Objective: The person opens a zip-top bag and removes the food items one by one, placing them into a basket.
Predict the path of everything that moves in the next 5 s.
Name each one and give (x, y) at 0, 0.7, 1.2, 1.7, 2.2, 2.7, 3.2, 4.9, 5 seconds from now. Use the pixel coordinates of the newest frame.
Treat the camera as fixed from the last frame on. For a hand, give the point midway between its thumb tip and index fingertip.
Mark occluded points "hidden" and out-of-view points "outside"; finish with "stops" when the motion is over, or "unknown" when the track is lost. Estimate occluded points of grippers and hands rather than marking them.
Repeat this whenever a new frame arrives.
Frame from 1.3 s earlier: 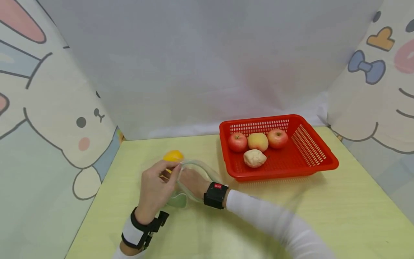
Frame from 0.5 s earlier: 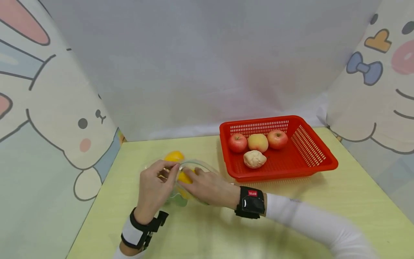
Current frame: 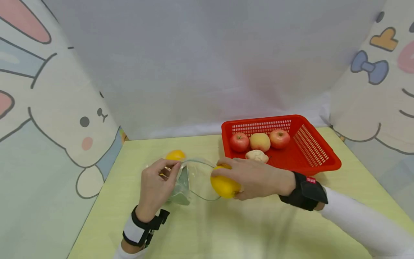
clear zip-top bag: (186, 180) (188, 180) (188, 180) (188, 179) (187, 179) (186, 177) (185, 176) (185, 171) (185, 171)
round orange: (225, 182) (244, 155) (244, 162) stops
oval yellow-orange citrus fruit: (175, 157) (175, 157) (175, 157) (175, 157) (175, 157) (175, 157) (175, 157) (187, 176) (188, 178)
right hand: (225, 186) (244, 159) (246, 164) (231, 165) (191, 188) unknown

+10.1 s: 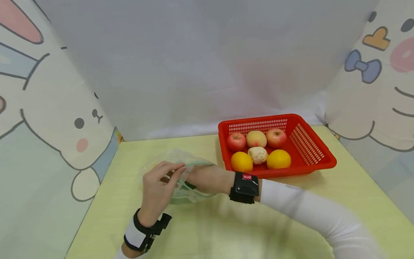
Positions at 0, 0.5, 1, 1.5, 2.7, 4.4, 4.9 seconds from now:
green lime: hidden (229, 175) (276, 139) (288, 146) (292, 151) stops
left hand: (188, 168) (188, 167) (188, 168) (189, 168) (187, 167) (203, 179) (203, 177)
right hand: (194, 184) (230, 180) (275, 144) (291, 150) (241, 167) unknown

